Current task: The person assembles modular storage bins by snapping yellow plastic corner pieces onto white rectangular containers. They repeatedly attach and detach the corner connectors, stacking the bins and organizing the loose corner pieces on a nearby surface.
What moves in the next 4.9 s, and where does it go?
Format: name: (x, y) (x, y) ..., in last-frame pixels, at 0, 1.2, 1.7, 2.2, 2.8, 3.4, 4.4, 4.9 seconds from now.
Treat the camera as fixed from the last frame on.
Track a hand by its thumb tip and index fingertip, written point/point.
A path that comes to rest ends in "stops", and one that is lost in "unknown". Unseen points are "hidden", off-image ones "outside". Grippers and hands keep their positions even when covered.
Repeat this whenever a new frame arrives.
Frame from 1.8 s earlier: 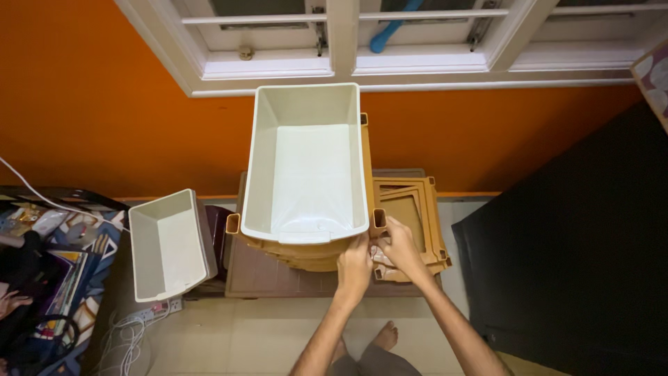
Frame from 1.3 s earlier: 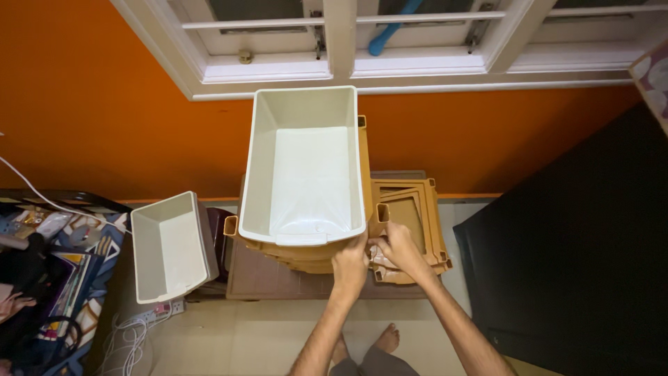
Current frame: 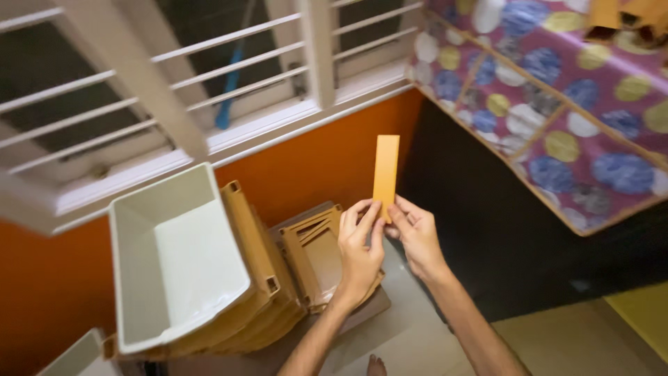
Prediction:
yellow plastic corner post: (386, 175) outside outside outside stops
yellow plastic corner post: (111, 346) (111, 346) (111, 346) (111, 346) (111, 346) hidden (131, 351) (132, 353)
left hand: (380, 220)/(379, 202) outside outside (610, 24)/outside (248, 168)/(238, 137) (108, 330)/(95, 315) (169, 363)/(162, 338) (167, 364)/(160, 339)
right hand: (390, 204)/(380, 192) outside outside outside (242, 150)/(242, 138) (106, 326)/(104, 315) (141, 364)/(121, 342) (139, 365)/(124, 342)

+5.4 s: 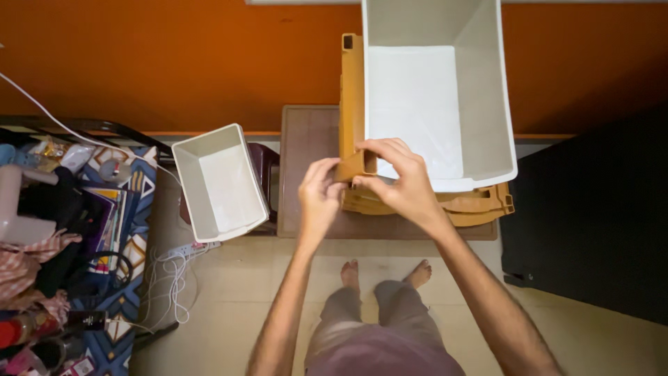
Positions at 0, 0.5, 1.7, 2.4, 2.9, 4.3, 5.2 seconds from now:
yellow plastic corner post: (356, 166) (406, 132) outside hidden hidden hidden hidden
white rectangular bin: (436, 92) (436, 92) (436, 92) (436, 92) (436, 92) (436, 92) (412, 93)
left hand: (339, 183)/(339, 160) (391, 151)/(368, 124) outside unknown
right hand: (358, 182)/(362, 147) (408, 174)/(421, 154) outside unknown

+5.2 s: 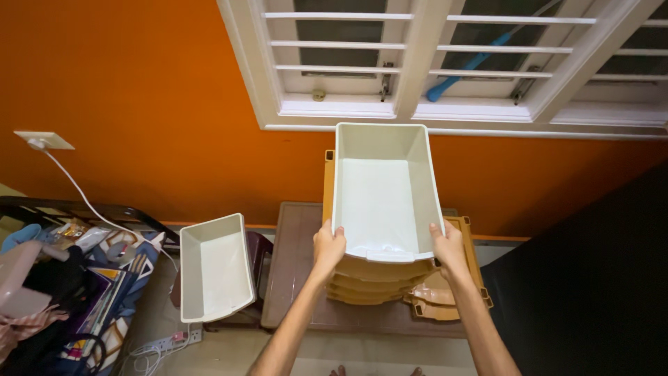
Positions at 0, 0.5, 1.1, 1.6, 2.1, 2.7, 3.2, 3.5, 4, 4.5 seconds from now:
white rectangular bin: (383, 193) (384, 194) (331, 182) (226, 261) (207, 281) (211, 271) (216, 273) (216, 274) (217, 268) (217, 268)
left hand: (339, 228)/(337, 219) (338, 231)/(335, 220) (292, 260)/(283, 244) (192, 341)/(179, 325) (169, 338)/(166, 325) (184, 315)/(180, 307) (188, 319)/(187, 313) (192, 329)/(178, 320) (209, 348)/(192, 326) (266, 316)/(251, 296)
right hand: (432, 223)/(429, 216) (431, 227)/(427, 220) (398, 215)/(390, 211) (290, 284)/(286, 263) (253, 305)/(254, 287) (245, 293)/(249, 282) (246, 293)/(251, 282) (253, 300)/(256, 280) (247, 320)/(248, 299) (282, 306)/(289, 287)

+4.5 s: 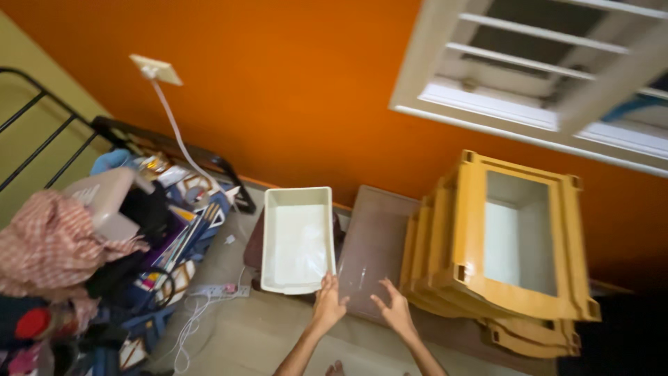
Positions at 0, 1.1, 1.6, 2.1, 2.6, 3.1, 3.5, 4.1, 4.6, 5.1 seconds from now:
left hand: (346, 299)/(333, 275) (555, 320)/(556, 295) (569, 335)/(584, 309) (565, 323)/(579, 305) (558, 311)/(565, 300) (561, 309)/(568, 303) (527, 319)/(533, 274) (439, 278)/(436, 261) (446, 281)/(445, 266) (444, 279)/(445, 267)
right hand: (371, 296)/(380, 278) (547, 323)/(574, 306) (540, 317)/(549, 297) (547, 318)/(554, 302) (542, 318)/(543, 305) (537, 315)/(535, 303) (554, 319)/(584, 292) (453, 290)/(439, 267) (453, 281)/(441, 264) (455, 282)/(444, 264)

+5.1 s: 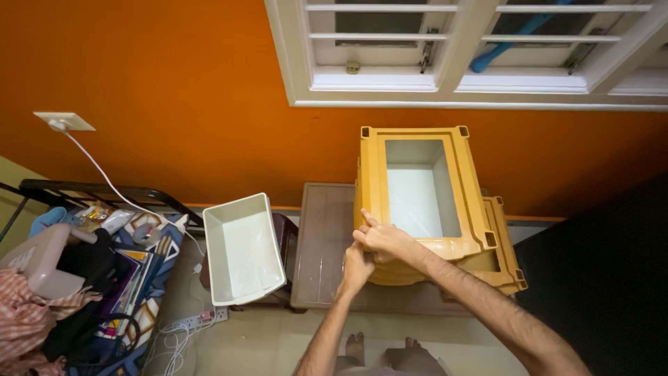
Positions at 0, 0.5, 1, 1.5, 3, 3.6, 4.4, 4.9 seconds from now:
yellow rectangular plastic frame: (423, 192) (425, 193) (426, 193) (430, 189) (437, 192) (435, 197) (426, 201) (428, 201)
left hand: (371, 250)/(370, 239) (371, 251)/(370, 241) (364, 259)/(374, 234) (363, 259)/(372, 239) (479, 150)/(473, 141) (484, 135)/(474, 125) (493, 140)/(481, 124) (363, 145)/(360, 135)
right hand: (379, 250)/(363, 236) (375, 248)/(371, 230) (430, 272)/(432, 238) (435, 265)/(436, 227) (475, 170)/(481, 151) (460, 159)/(458, 160) (461, 158)/(459, 156) (488, 131)/(490, 122)

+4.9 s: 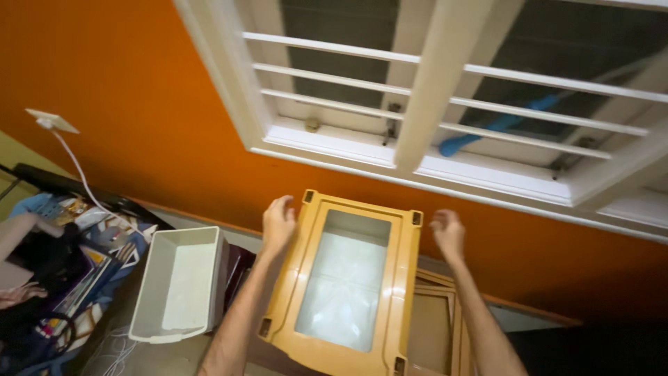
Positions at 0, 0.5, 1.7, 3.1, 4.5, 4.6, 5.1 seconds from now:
yellow rectangular plastic frame: (344, 282) (352, 277) (359, 283) (350, 275) (401, 272) (423, 296) (503, 375)
left hand: (289, 209)/(289, 197) (309, 212)/(308, 195) (314, 210)/(315, 193) (279, 327)/(273, 297) (310, 347)/(310, 325) (327, 365)/(328, 342) outside
right hand: (433, 218)/(437, 208) (295, 210)/(316, 191) (392, 235)/(432, 224) (390, 224)/(412, 228) outside/(457, 370) outside outside

